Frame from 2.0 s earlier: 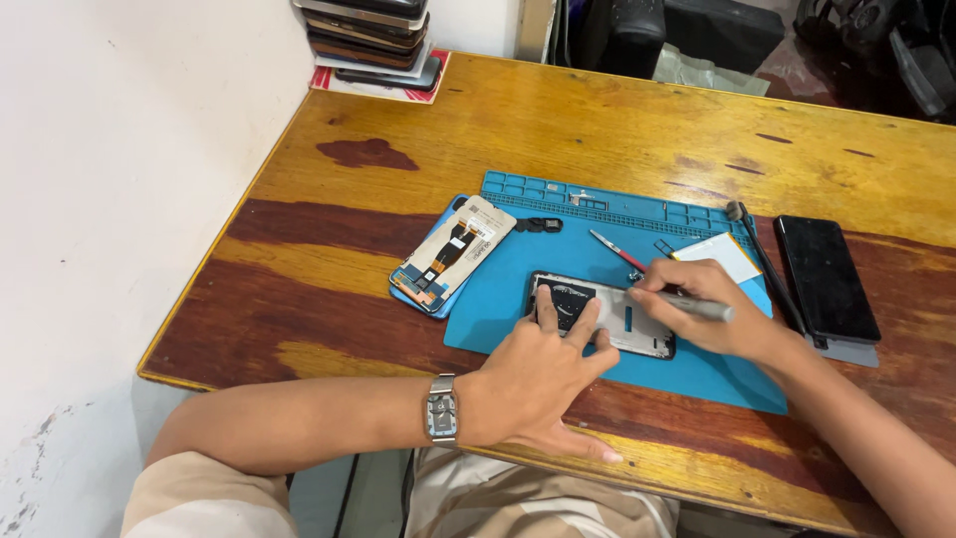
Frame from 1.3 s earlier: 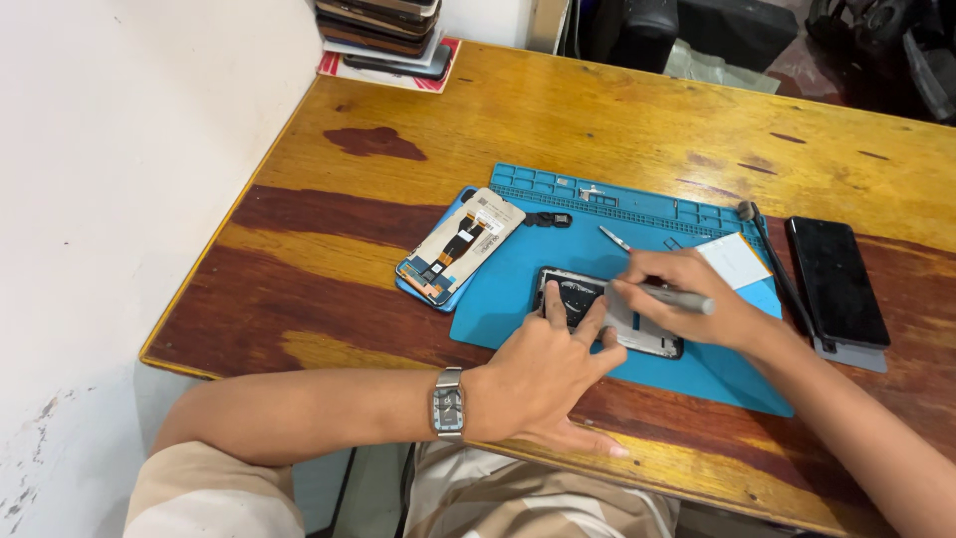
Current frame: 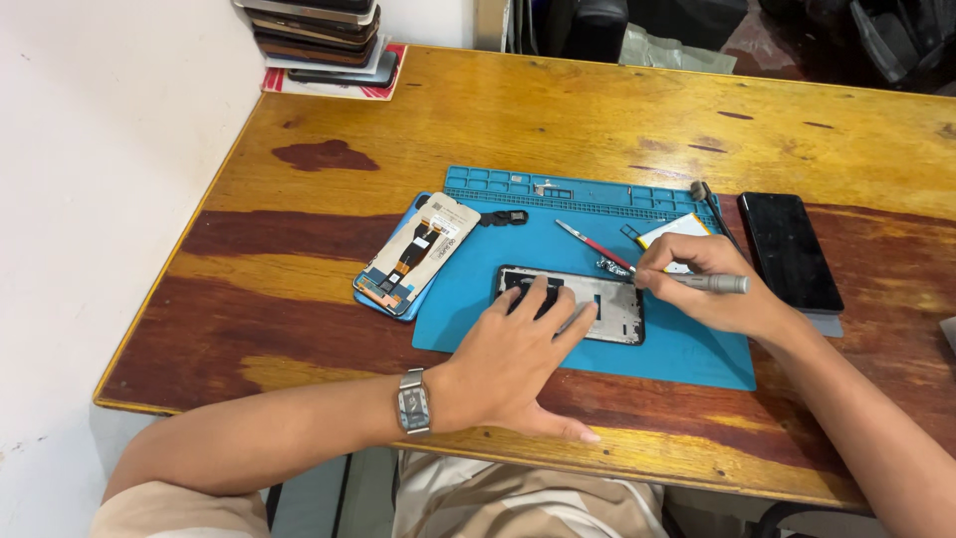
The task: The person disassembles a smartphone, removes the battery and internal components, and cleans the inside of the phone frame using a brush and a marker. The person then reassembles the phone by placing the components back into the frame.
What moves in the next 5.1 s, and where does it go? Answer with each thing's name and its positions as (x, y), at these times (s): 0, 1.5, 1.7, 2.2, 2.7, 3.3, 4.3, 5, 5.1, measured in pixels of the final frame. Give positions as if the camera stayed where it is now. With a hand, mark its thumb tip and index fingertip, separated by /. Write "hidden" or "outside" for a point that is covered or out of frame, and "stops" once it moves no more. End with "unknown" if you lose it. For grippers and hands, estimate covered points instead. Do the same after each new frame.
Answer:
silver screwdriver: (699, 282) (678, 290) (678, 290) (677, 294) (686, 303) (704, 302) (689, 304) stops
left hand: (591, 447)/(581, 307) (596, 432)/(590, 310) (594, 432)/(591, 310) (596, 431)/(591, 309) (596, 423)/(588, 309) (594, 420)/(586, 311) stops
right hand: (641, 279)/(652, 284) (631, 290)/(632, 286) (631, 291)/(632, 285) (629, 294)/(630, 284) (637, 304)/(641, 291) (653, 302)/(660, 291) (639, 304)/(649, 294) stops

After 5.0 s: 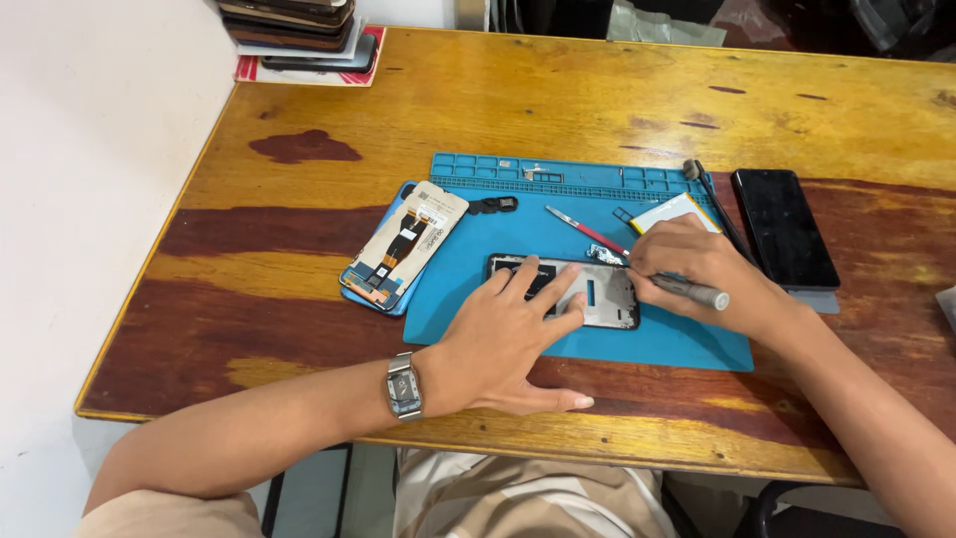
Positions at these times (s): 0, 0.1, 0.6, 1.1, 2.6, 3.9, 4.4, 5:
silver screwdriver: (684, 287) (681, 288) (664, 258) (656, 248) (674, 250) (681, 242) (689, 245) (690, 256)
right hand: (629, 291)/(639, 280) (632, 289)/(644, 279) (623, 257)/(636, 258) (620, 254)/(639, 257) (625, 253)/(647, 259) (641, 262)/(663, 274) (648, 255)/(670, 264) (649, 265)/(669, 270)

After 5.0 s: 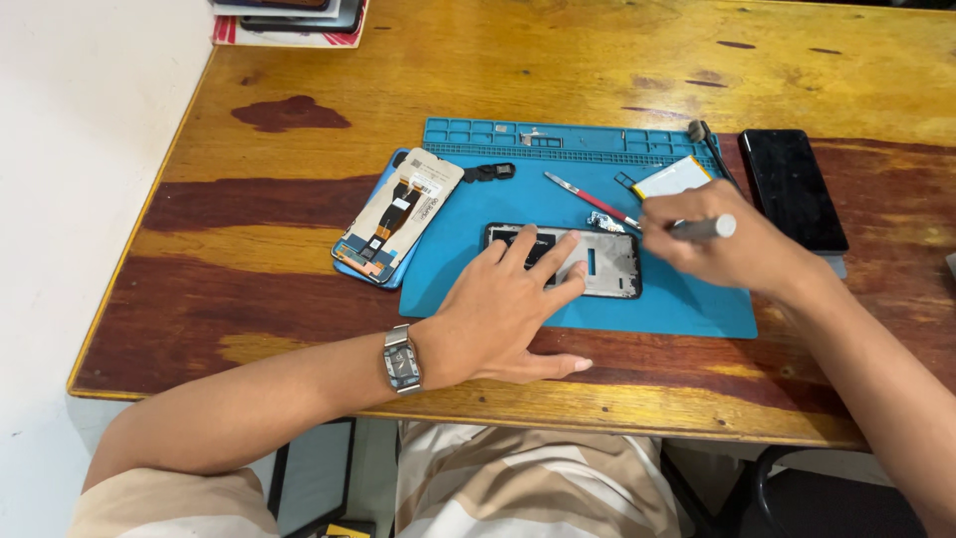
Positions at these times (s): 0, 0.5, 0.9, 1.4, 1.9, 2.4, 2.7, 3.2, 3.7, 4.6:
silver screwdriver: (695, 229) (700, 235) (694, 248) (697, 232) (707, 220) (681, 230) (684, 215) hidden hidden (707, 206)
red-handled craft knife: (596, 203) (596, 203) (596, 203) (596, 203) (596, 203) (625, 199) (613, 202) (609, 198) (653, 193) (675, 321)
left hand: (580, 367)/(574, 272) (583, 366)/(575, 272) (579, 367)/(573, 270) (578, 364)/(573, 272) (587, 358)/(576, 271) (589, 339)/(564, 270) (588, 337)/(566, 268) (585, 332)/(566, 263) (584, 333)/(568, 264) (591, 354)/(612, 271)
right hand: (652, 239)/(672, 244) (654, 248)/(679, 256) (652, 265)/(671, 274) (649, 244)/(667, 251) (674, 216)/(653, 191) (644, 226)/(647, 207) (675, 205)/(675, 177) (657, 217)/(644, 192) (675, 215)/(670, 191) (664, 307)/(663, 282)

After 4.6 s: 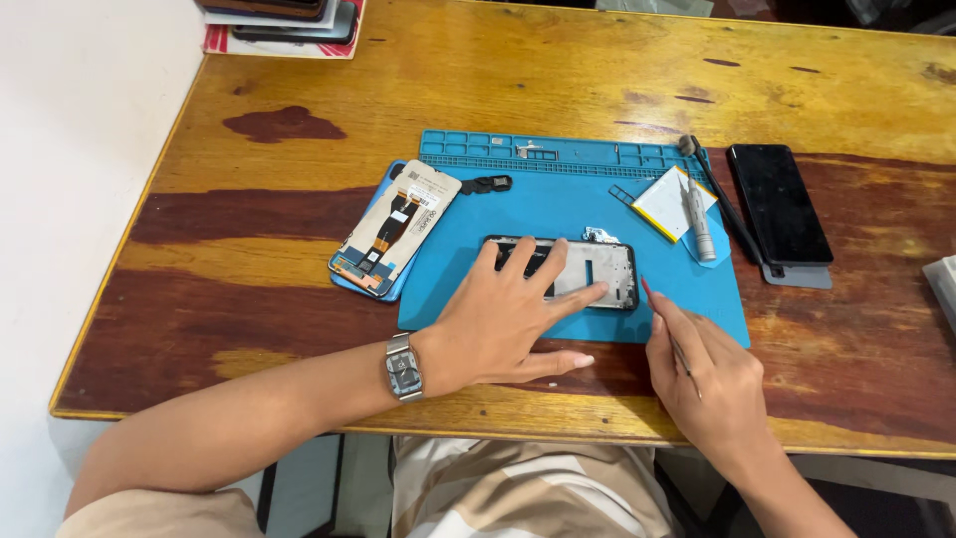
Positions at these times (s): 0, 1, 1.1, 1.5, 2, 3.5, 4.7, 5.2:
red-handled craft knife: (668, 332) (691, 333) (684, 333) (659, 330) (659, 383) (686, 347) (662, 324) (685, 305)
left hand: (585, 364)/(606, 282) (607, 355)/(600, 287) (606, 355)/(598, 317) (591, 340)/(585, 332) (607, 375)/(604, 350) (593, 384)/(610, 293) stops
right hand: (657, 318)/(656, 294) (692, 321)/(676, 318) (679, 331)/(665, 325) (701, 328)/(679, 333) (621, 372)/(613, 331) (659, 318)/(675, 325) (642, 302)/(666, 326) (659, 302)/(671, 292)

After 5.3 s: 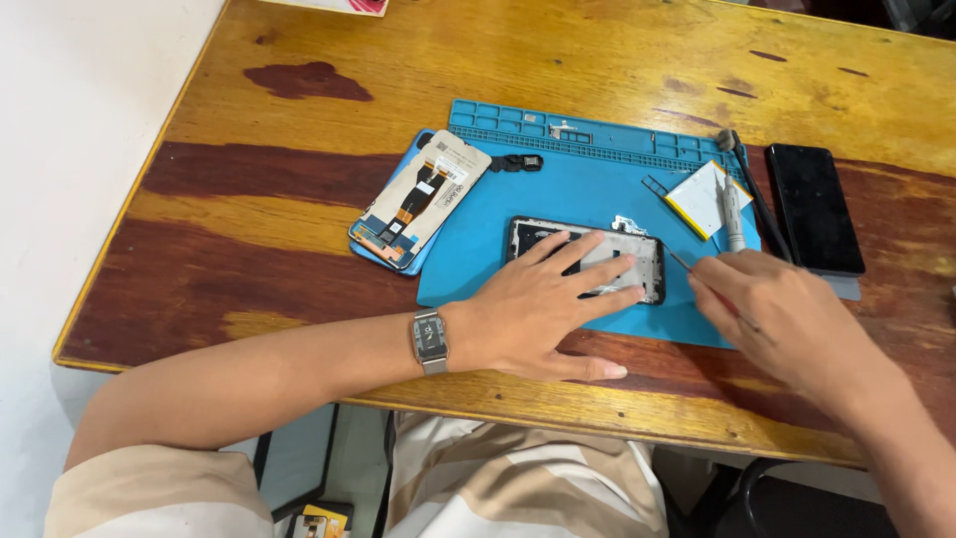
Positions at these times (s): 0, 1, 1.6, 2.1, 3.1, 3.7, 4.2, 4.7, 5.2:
red-handled craft knife: (719, 297) (686, 267) (613, 258) (675, 268) (618, 250) (706, 262) (606, 246) (715, 264) (609, 250)
left hand: (616, 378)/(637, 290) (612, 374)/(639, 291) (611, 375)/(638, 292) (606, 377)/(635, 289) (603, 379)/(631, 288) (602, 383)/(633, 288) (603, 383)/(632, 288) (602, 384)/(635, 290) (599, 390)/(637, 292)
right hand: (700, 298)/(704, 280) (662, 273)/(645, 239) (583, 261)/(576, 232) (650, 275)/(638, 243) (591, 257)/(582, 229) (676, 277)/(665, 239) (573, 252)/(567, 231) (679, 277)/(672, 243) (575, 256)/(571, 235)

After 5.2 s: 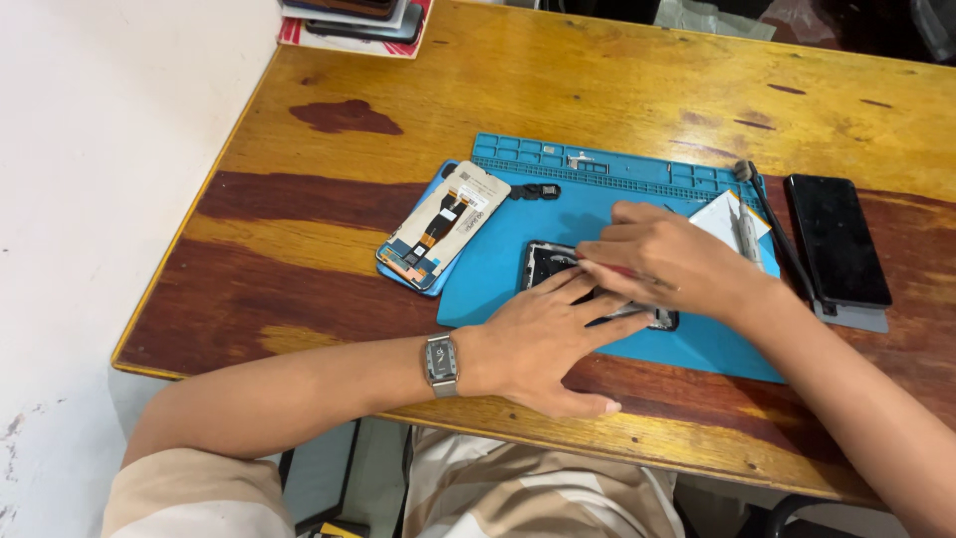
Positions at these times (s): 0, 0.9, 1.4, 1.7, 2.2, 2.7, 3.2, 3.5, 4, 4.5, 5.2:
red-handled craft knife: (621, 272) (786, 190) (681, 239) (607, 274) (767, 249) (652, 259) (802, 227) (718, 252) (742, 221) (729, 191) (718, 227)
black cleaning brush: (777, 233) (779, 215) (643, 229) (593, 263) (727, 257) (629, 253) (770, 227) (699, 252) (723, 220) (692, 222) (692, 222)
left hand: (612, 409)/(649, 313) (524, 309)/(500, 229) (522, 324)/(513, 243) (521, 321)/(516, 244) (522, 320)/(509, 248) (531, 323)/(519, 242) (531, 324)/(515, 248) (536, 324)/(515, 249) (535, 322)/(518, 247) (592, 379)/(620, 292) (594, 384)/(623, 296)
right hand: (589, 277)/(585, 257) (770, 221)/(789, 213) (677, 249)/(664, 220) (624, 286)/(578, 249) (757, 265)/(714, 249) (653, 271)/(611, 244) (788, 243)/(756, 224) (723, 263)/(686, 244) (740, 235)/(709, 211) (717, 196)/(719, 202) (702, 241)/(678, 239)

